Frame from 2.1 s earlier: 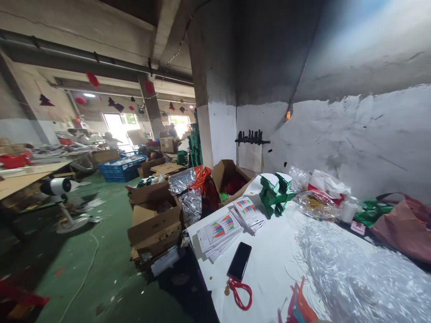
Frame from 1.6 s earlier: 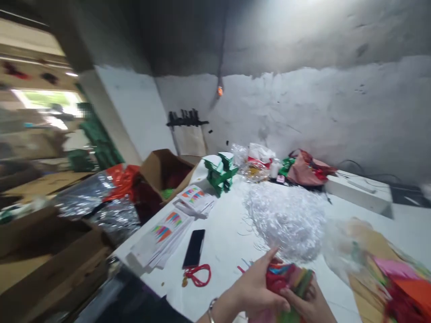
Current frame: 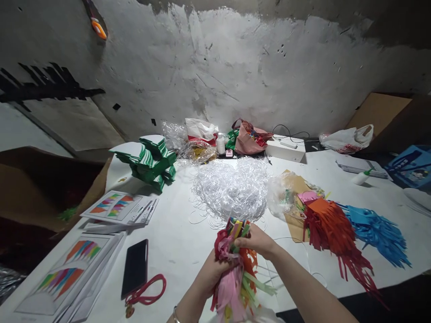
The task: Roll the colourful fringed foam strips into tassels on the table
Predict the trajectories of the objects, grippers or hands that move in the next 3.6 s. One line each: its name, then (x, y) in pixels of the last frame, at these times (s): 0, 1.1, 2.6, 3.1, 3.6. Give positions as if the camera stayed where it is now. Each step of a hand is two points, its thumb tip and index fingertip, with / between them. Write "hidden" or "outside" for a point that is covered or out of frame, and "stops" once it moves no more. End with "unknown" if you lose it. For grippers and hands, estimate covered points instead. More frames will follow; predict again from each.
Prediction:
multicoloured fringed tassel bundle: (234, 265) (217, 253) (218, 260) (216, 257) (214, 254)
white string: (296, 265) (238, 226) (255, 233) (250, 250) (237, 250)
left hand: (241, 259)/(237, 234) (224, 246)/(220, 236) (224, 257)/(226, 250) unknown
right hand: (232, 243)/(231, 239) (246, 243)/(244, 221) (259, 240)/(257, 233) (258, 255)/(256, 261) (246, 254)/(241, 257)

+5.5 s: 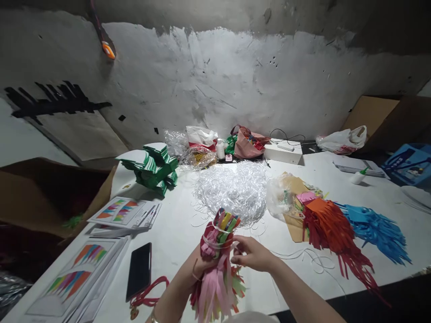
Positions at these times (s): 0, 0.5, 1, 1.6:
multicoloured fringed tassel bundle: (219, 260) (230, 262) (225, 251) (177, 249)
white string: (230, 248) (238, 258) (231, 249) (234, 246)
left hand: (223, 261)/(225, 239) (238, 264)/(243, 258) (226, 258)/(230, 254) (187, 237)/(188, 225)
right hand: (231, 262)/(224, 246) (233, 246)/(236, 252) (240, 263)/(240, 267) (283, 256)/(281, 262)

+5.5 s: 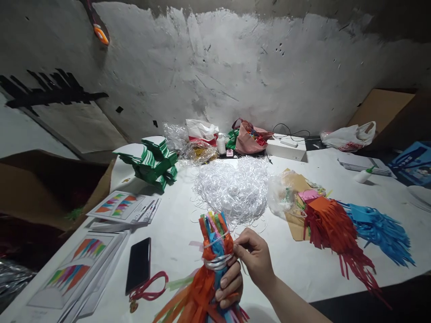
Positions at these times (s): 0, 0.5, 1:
multicoloured fringed tassel bundle: hidden (219, 270) (229, 260)
white string: (218, 261) (221, 264) (228, 240)
right hand: (234, 244)/(234, 249) (233, 260)/(230, 264) (238, 244)/(235, 231)

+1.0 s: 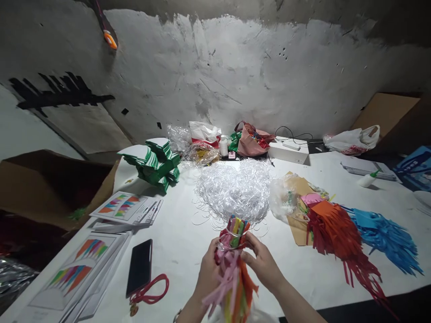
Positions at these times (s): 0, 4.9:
stack of white packaging envelopes: (368, 170) (376, 154)
left hand: (237, 257)/(232, 241) (348, 153)/(343, 161)
right hand: (242, 248)/(238, 235) (384, 161)/(379, 163)

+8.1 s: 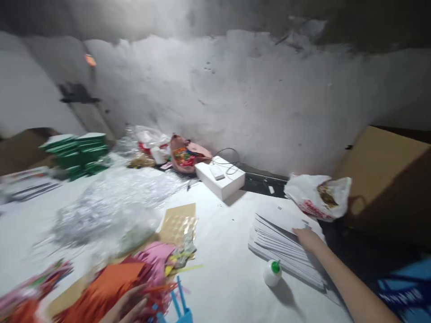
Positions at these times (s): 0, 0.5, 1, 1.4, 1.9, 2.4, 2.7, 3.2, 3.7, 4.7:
white printed packaging envelope: (291, 220) outside outside hidden outside outside outside outside outside outside
right hand: (303, 238)/(294, 232) outside outside outside outside outside outside outside outside outside

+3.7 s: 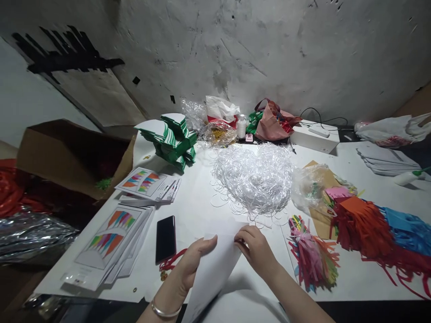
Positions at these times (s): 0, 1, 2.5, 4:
white printed packaging envelope: (215, 267) (214, 267) (219, 220) (219, 226)
left hand: (220, 236)/(231, 238) (215, 240)/(220, 236) (208, 234)/(211, 220) (200, 233)/(209, 217)
right hand: (238, 241)/(235, 242) (255, 236)/(248, 238) (222, 260)/(214, 238) (227, 257)/(223, 232)

